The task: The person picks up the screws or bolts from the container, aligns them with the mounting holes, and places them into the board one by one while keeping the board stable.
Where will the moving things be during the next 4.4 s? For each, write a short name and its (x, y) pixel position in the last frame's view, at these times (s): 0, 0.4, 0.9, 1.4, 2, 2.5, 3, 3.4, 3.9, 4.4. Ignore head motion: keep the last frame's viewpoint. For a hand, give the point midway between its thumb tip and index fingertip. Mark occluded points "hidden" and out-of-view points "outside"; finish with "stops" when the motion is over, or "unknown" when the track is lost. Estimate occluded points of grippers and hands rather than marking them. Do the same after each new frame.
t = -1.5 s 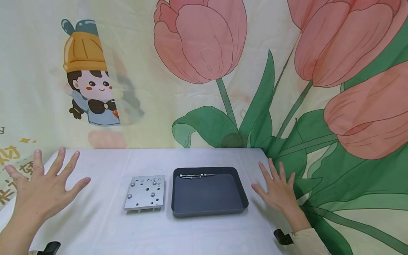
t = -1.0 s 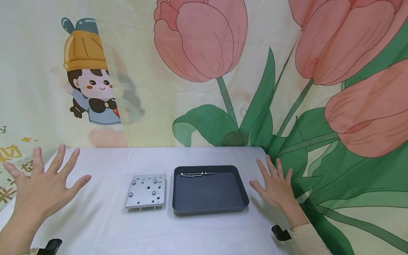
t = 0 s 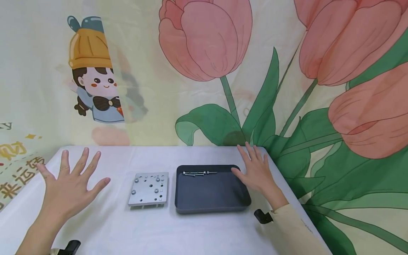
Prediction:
left hand: (101, 167) (105, 169) (116, 175) (127, 184) (132, 189) (134, 192) stops
right hand: (235, 158) (222, 154) (204, 159) (197, 167) (192, 173) (192, 176) (192, 178) (192, 179) (193, 173) (190, 168)

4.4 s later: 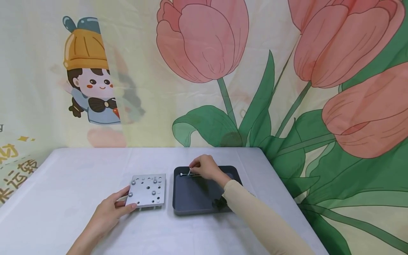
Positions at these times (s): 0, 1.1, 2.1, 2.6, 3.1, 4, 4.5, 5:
small silver screw: (189, 172) (175, 169) (152, 171) (141, 174) (138, 176) (138, 178) stops
right hand: (188, 169) (172, 166) (149, 168) (137, 170) (135, 172) (135, 176) (168, 165) (199, 168)

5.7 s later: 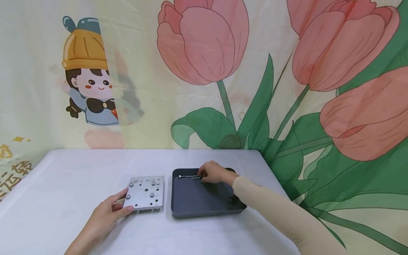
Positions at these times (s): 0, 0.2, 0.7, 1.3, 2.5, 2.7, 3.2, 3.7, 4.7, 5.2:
small silver screw: (195, 178) (195, 178) (195, 179) (196, 179) (190, 175) (186, 173) (171, 172) (155, 174) (147, 178) (147, 181)
right hand: (198, 179) (198, 180) (197, 181) (196, 177) (188, 173) (183, 171) (168, 170) (152, 173) (143, 176) (143, 181)

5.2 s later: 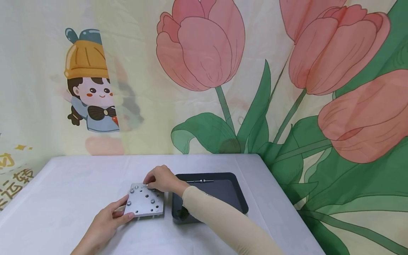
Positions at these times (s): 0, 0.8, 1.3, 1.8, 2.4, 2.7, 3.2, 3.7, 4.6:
dark bolt with silver head: (208, 181) (208, 181) (208, 181) (208, 181) (207, 183) (207, 186) (207, 186) (203, 182) (185, 178)
right hand: (143, 186) (173, 173) (202, 178) (206, 182) (205, 184) (205, 188) (205, 187) (199, 183) (182, 178)

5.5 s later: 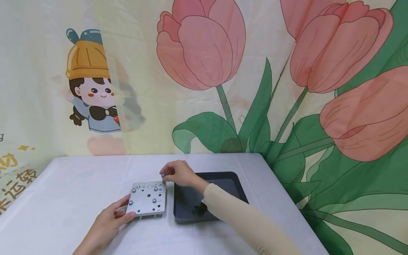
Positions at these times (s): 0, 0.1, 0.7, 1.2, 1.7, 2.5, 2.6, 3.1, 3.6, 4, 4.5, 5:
right hand: (160, 178) (160, 178) (158, 180) (158, 184) (166, 176) (202, 180) (202, 180) (202, 184) (201, 184) (203, 183) (203, 180) (199, 180)

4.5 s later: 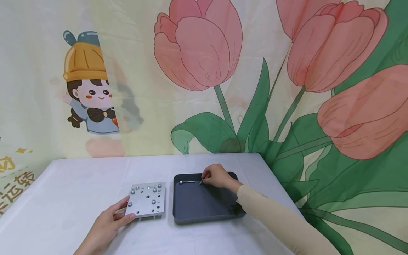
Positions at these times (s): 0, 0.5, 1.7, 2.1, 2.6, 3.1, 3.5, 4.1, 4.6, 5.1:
silver socket-head bolt: (201, 181) (199, 182) (175, 182) (166, 184) (159, 190) (158, 193) stops
right hand: (202, 181) (198, 181) (174, 181) (164, 184) (157, 190) (156, 193) (155, 196) (164, 185) (186, 178) (192, 183)

